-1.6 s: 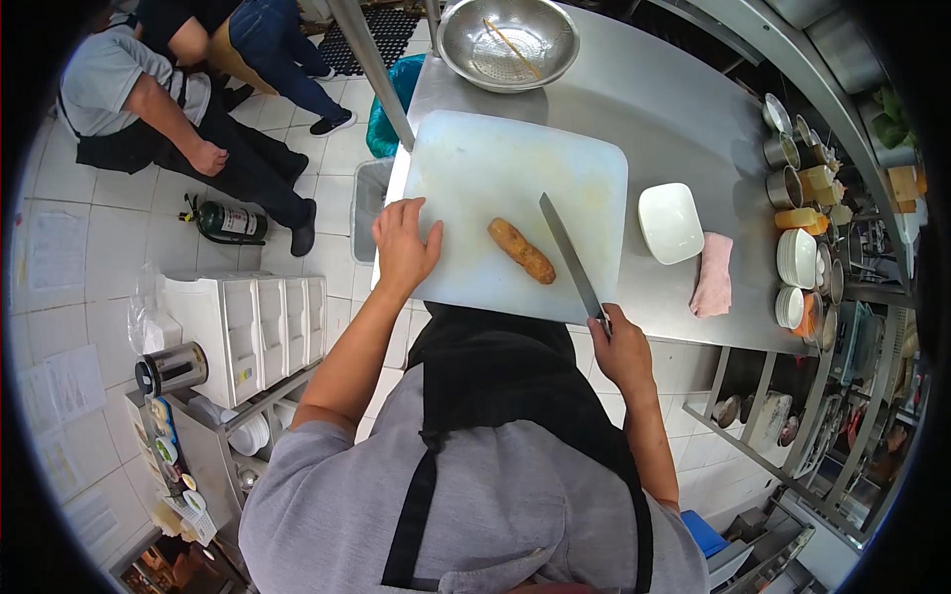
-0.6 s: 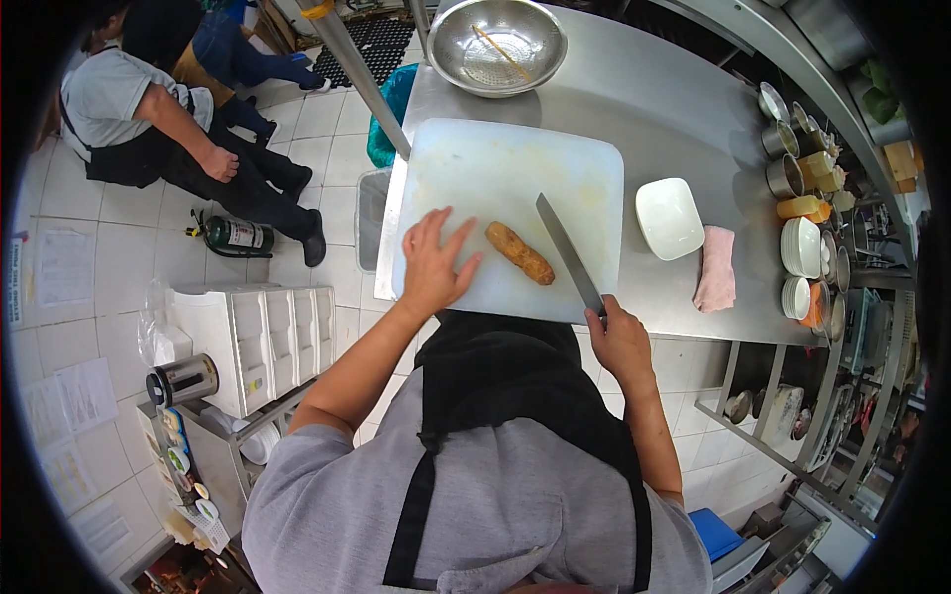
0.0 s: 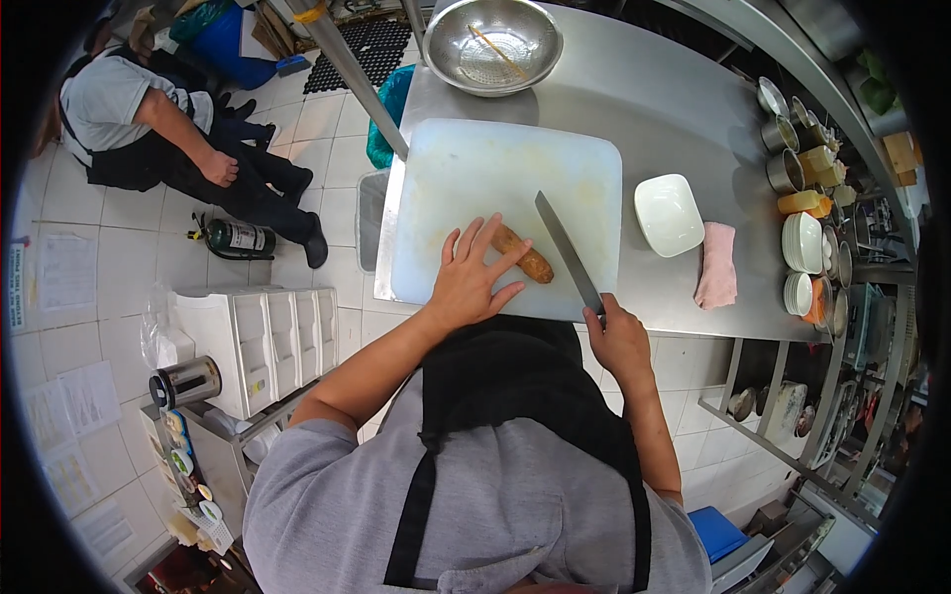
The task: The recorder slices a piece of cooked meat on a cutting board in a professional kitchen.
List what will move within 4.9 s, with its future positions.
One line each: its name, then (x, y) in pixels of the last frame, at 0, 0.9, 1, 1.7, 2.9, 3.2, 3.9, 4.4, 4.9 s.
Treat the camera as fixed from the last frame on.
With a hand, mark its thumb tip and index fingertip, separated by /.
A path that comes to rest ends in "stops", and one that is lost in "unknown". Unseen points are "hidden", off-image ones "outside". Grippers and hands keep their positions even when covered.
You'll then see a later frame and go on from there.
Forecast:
steel cleaver: (569, 255) (570, 257) (569, 256) (569, 256) (572, 263) (569, 279) (554, 263) (555, 283) (544, 248)
left hand: (520, 286)/(528, 246) (525, 280)/(527, 231) (526, 280)/(527, 232) (534, 287)/(530, 233) (489, 235)/(484, 217) (492, 240)/(489, 223) (498, 243)/(491, 225) (497, 245)/(491, 227) (490, 232)/(475, 215)
right hand: (590, 313)/(600, 303) (587, 315)/(600, 304) (587, 315)/(600, 304) (588, 315)/(600, 305) (595, 322)/(602, 318) (588, 341)/(597, 337) (575, 321)/(586, 318) (576, 338)/(587, 335) (567, 307)/(577, 304)

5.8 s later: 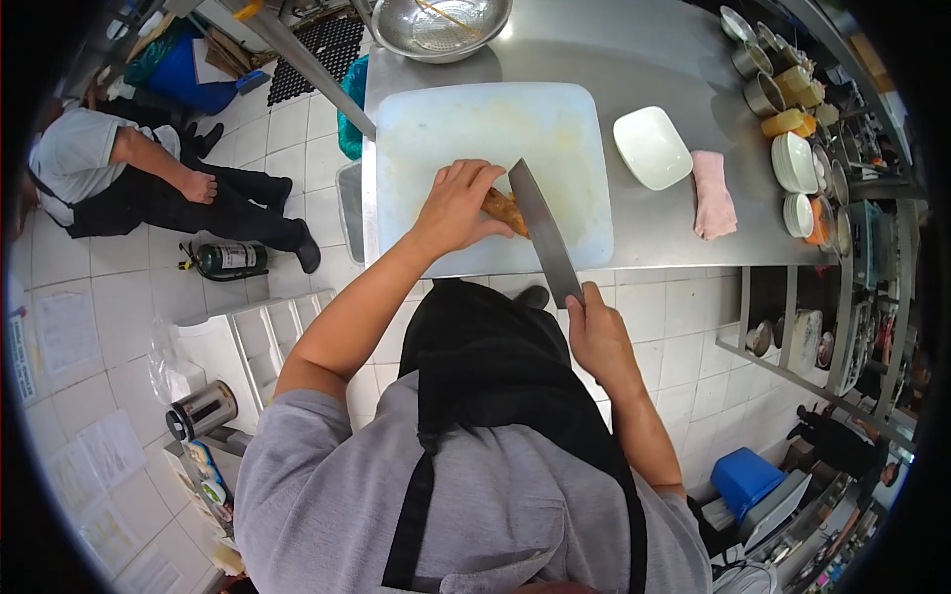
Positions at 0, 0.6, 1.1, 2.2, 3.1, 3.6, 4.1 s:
steel cleaver: (547, 238) (548, 246) (542, 243) (534, 227) (525, 218) (544, 193) (525, 217)
left hand: (506, 229)/(502, 170) (505, 221)/(498, 182) (504, 221)/(496, 184) (482, 212)/(478, 180) (489, 213)/(482, 184) (406, 132)/(407, 159) (472, 200)/(469, 176)
right hand: (573, 299)/(581, 299) (578, 308)/(588, 306) (573, 298)/(584, 294) (558, 289)/(569, 285) (544, 272)/(556, 270) (565, 259)/(575, 258) (548, 276)/(561, 276)

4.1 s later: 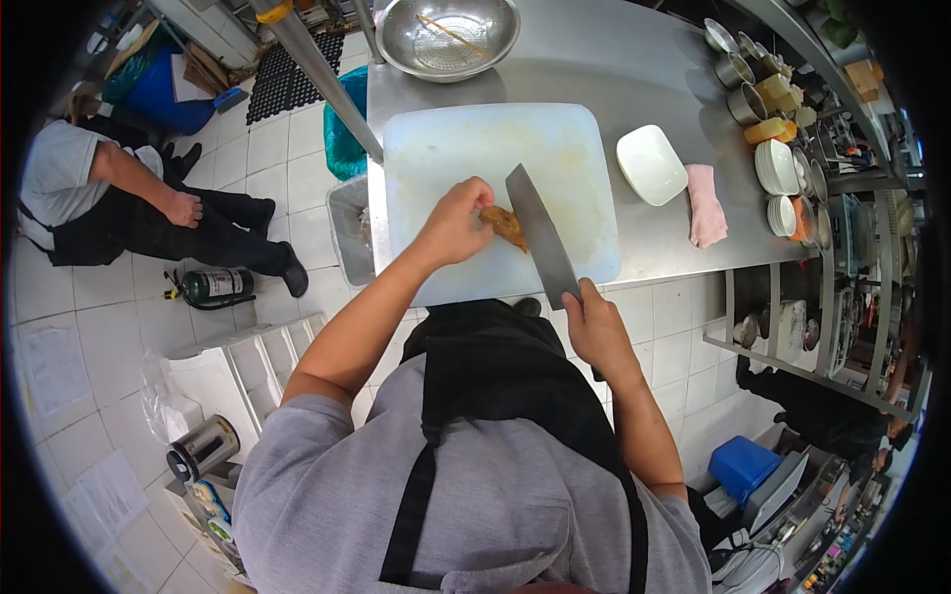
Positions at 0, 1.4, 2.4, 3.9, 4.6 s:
steel cleaver: (544, 241) (529, 237) (507, 211) (566, 183) (566, 183)
brown cooked meat roll: (508, 227) (526, 225) (524, 224) (526, 227) (537, 238)
left hand: (488, 224)/(486, 200) (489, 215)/(487, 198) (491, 234)/(484, 212) (496, 254)/(523, 195) (509, 250)/(543, 216)
right hand: (568, 296)/(579, 295) (553, 289)/(564, 284) (537, 271)/(547, 265) (535, 254)/(550, 211) (533, 253)/(548, 220)

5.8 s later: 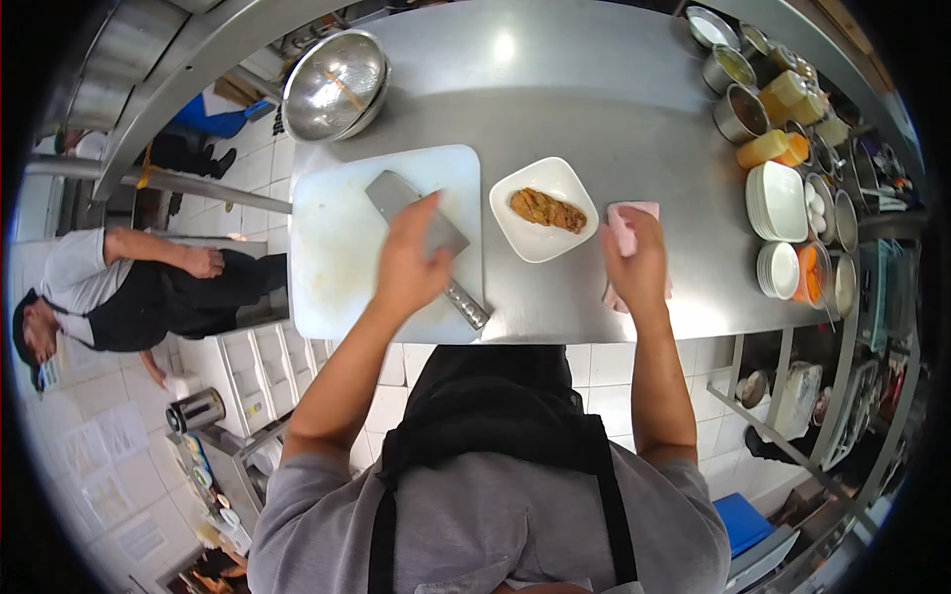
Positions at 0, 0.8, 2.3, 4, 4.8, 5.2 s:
brown cooked meat roll: (548, 209) (550, 201) (249, 451) (253, 544) stops
white square dish: (544, 209) (541, 209) (246, 465) (257, 550) stops
left hand: (436, 251)/(438, 200) (416, 444)/(407, 431) (529, 530)/(533, 527) (552, 543)/(557, 540) (484, 444)/(481, 434) (571, 452)/(553, 468)
right hand: (600, 229)/(615, 204) (585, 196)/(577, 211) (243, 431)/(252, 430) (434, 350)/(448, 350) (586, 401)/(580, 385) (637, 393)/(623, 373)

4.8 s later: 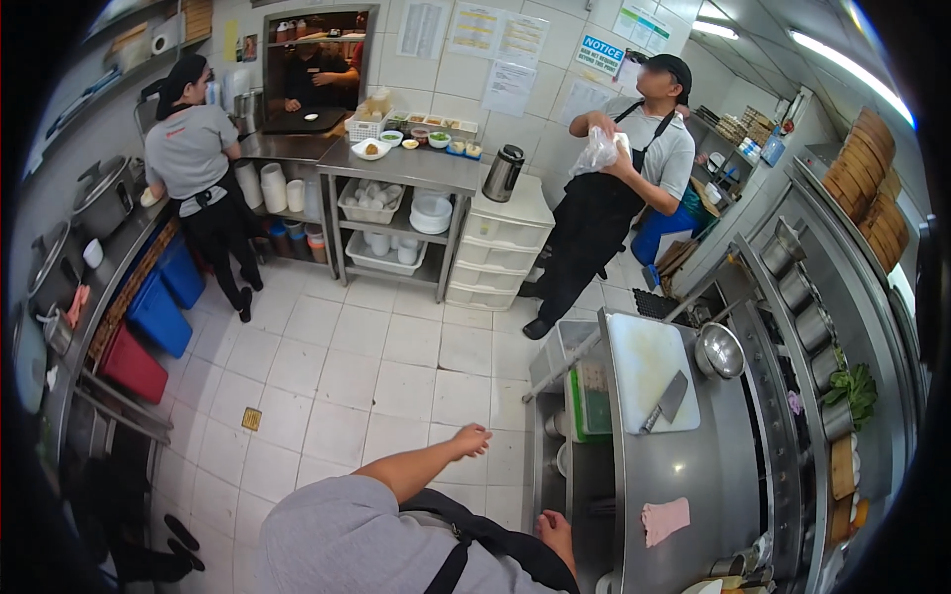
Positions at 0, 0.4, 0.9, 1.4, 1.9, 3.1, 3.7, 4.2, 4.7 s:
pink cloth: (666, 520) (666, 520) (666, 520) (661, 512) (648, 507) (644, 523) (675, 533) (620, 483) (679, 535)
left hand: (491, 434)/(485, 433) (455, 514)/(424, 497) (392, 536)/(376, 503) (432, 505)/(425, 470) (433, 499)/(422, 473) (604, 502)/(626, 484) (390, 495)/(382, 496) (420, 495)/(412, 491) (430, 497)/(419, 493)
right hand: (541, 517)/(545, 513) (549, 558)/(561, 544) (529, 583)/(553, 564) (662, 506)/(692, 499) (636, 511)/(642, 502) (647, 564)/(653, 553) (687, 516)/(696, 515) (622, 487)/(630, 471) (693, 524)/(701, 526)

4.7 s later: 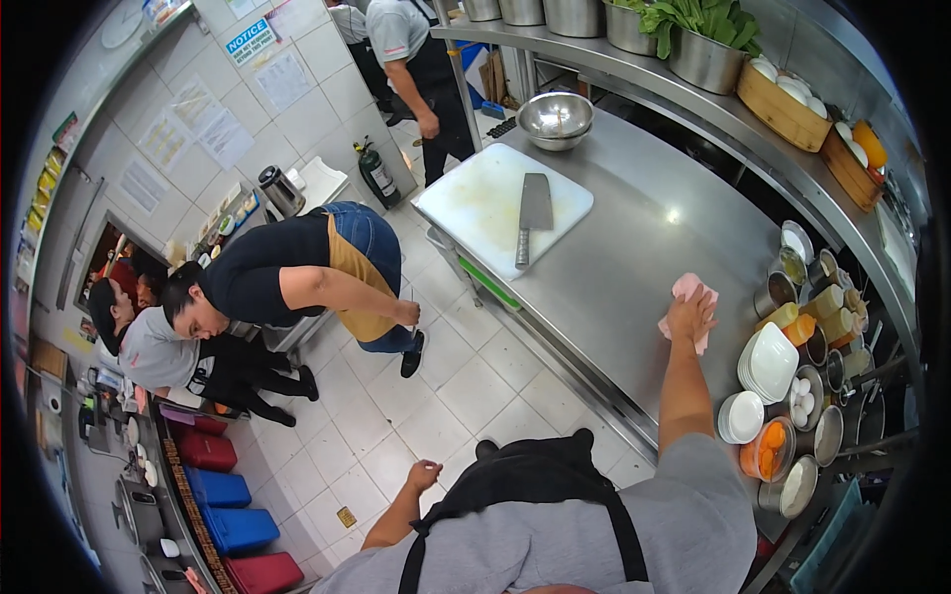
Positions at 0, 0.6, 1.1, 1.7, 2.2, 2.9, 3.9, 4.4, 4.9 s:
pink cloth: (688, 309) (500, 396) (745, 250) (653, 315) stops
left hand: (442, 464)/(436, 466) (443, 462)/(439, 464) (457, 441)/(450, 443) (472, 450)/(464, 450) (480, 446)/(470, 447) (509, 462)/(515, 453) (486, 460)/(483, 463) (429, 470)/(424, 479) (451, 437)/(445, 441)
right hand: (684, 295)/(697, 287) (491, 379)/(477, 373) (741, 282)/(752, 239) (550, 420)/(548, 403) unknown

